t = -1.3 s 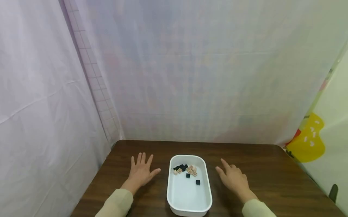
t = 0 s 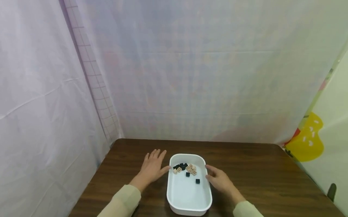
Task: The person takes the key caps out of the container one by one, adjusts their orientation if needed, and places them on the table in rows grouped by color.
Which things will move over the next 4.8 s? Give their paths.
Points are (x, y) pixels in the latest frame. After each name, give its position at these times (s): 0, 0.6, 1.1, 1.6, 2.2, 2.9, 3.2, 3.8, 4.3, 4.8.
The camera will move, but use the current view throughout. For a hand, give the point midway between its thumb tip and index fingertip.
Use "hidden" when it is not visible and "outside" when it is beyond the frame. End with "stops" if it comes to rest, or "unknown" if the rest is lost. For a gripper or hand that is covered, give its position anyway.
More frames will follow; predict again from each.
black key cap: (197, 181) (197, 181) (197, 181) (197, 181) (198, 181) (196, 178) (197, 177) (197, 178) (188, 166) (160, 160)
left hand: (173, 157) (188, 162) (198, 170) (203, 177) (202, 179) (200, 176) (200, 177) (202, 174) (193, 165) (168, 160)

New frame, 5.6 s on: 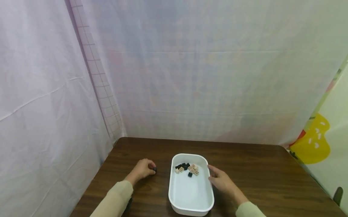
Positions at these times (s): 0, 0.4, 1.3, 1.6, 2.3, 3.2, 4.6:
black key cap: (190, 174) (190, 174) (190, 174) (190, 174) (190, 174) (191, 174) (189, 162)
left hand: (161, 169) (160, 171) (173, 159) (187, 159) (198, 167) (192, 174) (196, 163)

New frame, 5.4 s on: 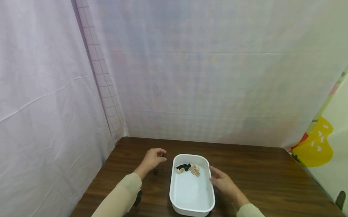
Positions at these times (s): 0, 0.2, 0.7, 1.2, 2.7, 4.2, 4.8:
black key cap: (164, 156) (156, 157) (149, 167) (152, 171) stops
left hand: (171, 155) (163, 157) (156, 167) (158, 169) (172, 154) (193, 162) (191, 166)

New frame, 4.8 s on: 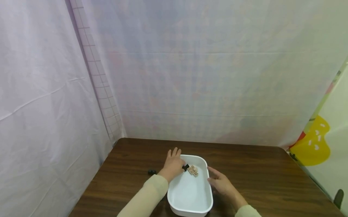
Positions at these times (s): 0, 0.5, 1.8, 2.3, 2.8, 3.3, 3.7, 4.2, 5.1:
black key cap: (185, 169) (186, 170) (175, 157) (148, 160) (144, 169) (146, 171) stops
left hand: (189, 167) (191, 170) (181, 156) (156, 160) (151, 169) (153, 170) (153, 170) (152, 158) (184, 157)

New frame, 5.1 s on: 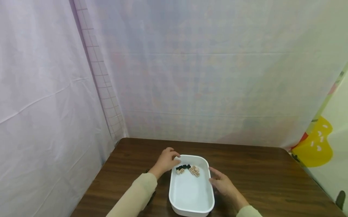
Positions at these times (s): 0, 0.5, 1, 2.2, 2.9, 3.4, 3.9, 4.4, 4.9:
black key cap: (185, 166) (186, 167) (186, 167) (187, 159) (182, 155) (168, 153) (150, 159) (143, 167) (144, 170)
left hand: (185, 158) (191, 163) (192, 167) (192, 158) (189, 155) (176, 152) (157, 158) (150, 166) (150, 169)

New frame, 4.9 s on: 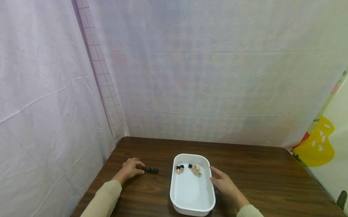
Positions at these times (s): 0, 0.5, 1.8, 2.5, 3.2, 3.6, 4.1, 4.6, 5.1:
black key cap: (190, 166) (190, 166) (190, 166) (190, 166) (191, 167) (190, 167) (190, 165) (189, 157) (187, 159)
left hand: (150, 168) (150, 169) (178, 155) (194, 163) (195, 166) (195, 167) (195, 164) (194, 157) (192, 158)

